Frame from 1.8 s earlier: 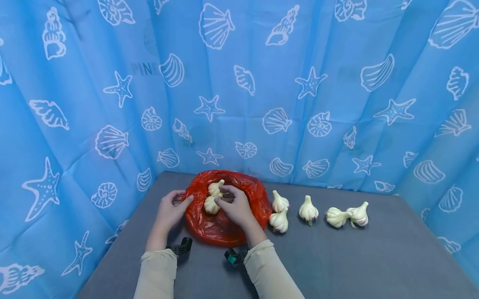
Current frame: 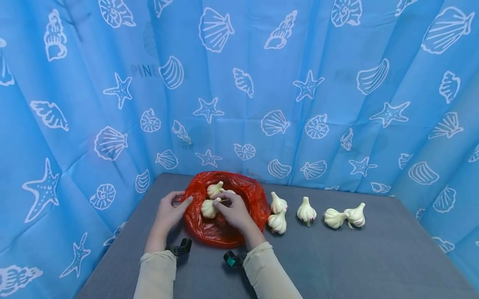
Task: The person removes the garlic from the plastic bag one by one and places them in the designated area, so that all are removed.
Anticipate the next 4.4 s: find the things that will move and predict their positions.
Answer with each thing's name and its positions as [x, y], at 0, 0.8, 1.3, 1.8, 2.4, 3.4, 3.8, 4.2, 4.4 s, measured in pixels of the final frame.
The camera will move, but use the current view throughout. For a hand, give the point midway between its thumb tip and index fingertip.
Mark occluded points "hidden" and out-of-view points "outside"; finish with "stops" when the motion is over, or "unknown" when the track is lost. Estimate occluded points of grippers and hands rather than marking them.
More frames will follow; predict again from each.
white garlic bulb: [210, 208] [212, 200] [223, 196] [246, 204] [274, 219] [300, 218] [304, 225] [309, 232] [308, 232]
right hand: [218, 200] [222, 191] [232, 188] [257, 197] [285, 212] [311, 211] [313, 217] stops

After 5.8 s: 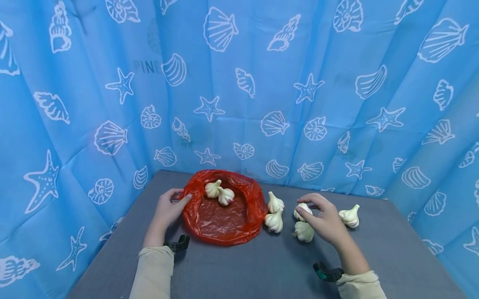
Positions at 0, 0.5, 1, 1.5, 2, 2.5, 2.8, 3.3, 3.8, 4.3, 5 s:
white garlic bulb with purple streaks: [226, 197] [226, 197] [226, 197] [226, 197] hidden hidden hidden [222, 196] [221, 198] [231, 202] [274, 215]
right hand: [301, 205] [262, 201] [228, 192] [223, 189] [222, 186] [223, 188] [224, 191] [224, 193] [224, 190] [237, 194] [283, 206]

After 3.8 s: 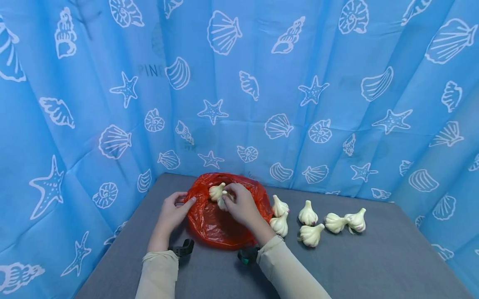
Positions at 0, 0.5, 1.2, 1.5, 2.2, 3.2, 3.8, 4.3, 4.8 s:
white garlic bulb with purple streaks: [225, 202] [235, 206] [279, 220] [298, 222] [319, 219] [338, 232] [338, 236] [330, 236] [330, 236]
right hand: [228, 194] [241, 198] [289, 210] [310, 214] [333, 211] [348, 224] [348, 229] stops

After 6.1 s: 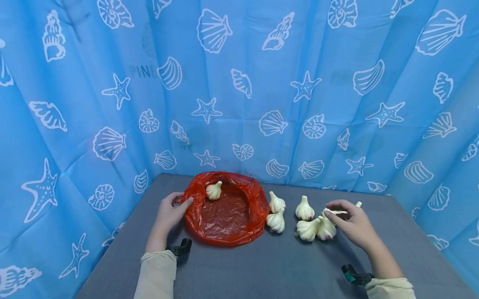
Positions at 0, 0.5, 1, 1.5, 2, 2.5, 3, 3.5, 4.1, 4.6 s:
right hand: [330, 209] [318, 205] [287, 197] [253, 190] [231, 183] [222, 180] [220, 180] [219, 187] [222, 186] [225, 180]

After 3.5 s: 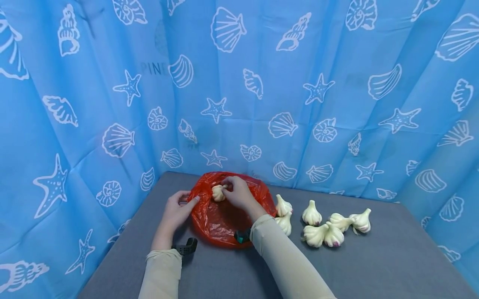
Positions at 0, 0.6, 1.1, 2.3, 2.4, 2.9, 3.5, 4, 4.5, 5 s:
white garlic bulb: [219, 193] [221, 193] [223, 188] [265, 214] [269, 218] [289, 235] [319, 237] [350, 231] [363, 236] [364, 240]
right hand: [226, 187] [228, 187] [233, 181] [280, 208] [284, 212] [302, 228] [333, 228] [364, 225] [377, 230] [377, 232]

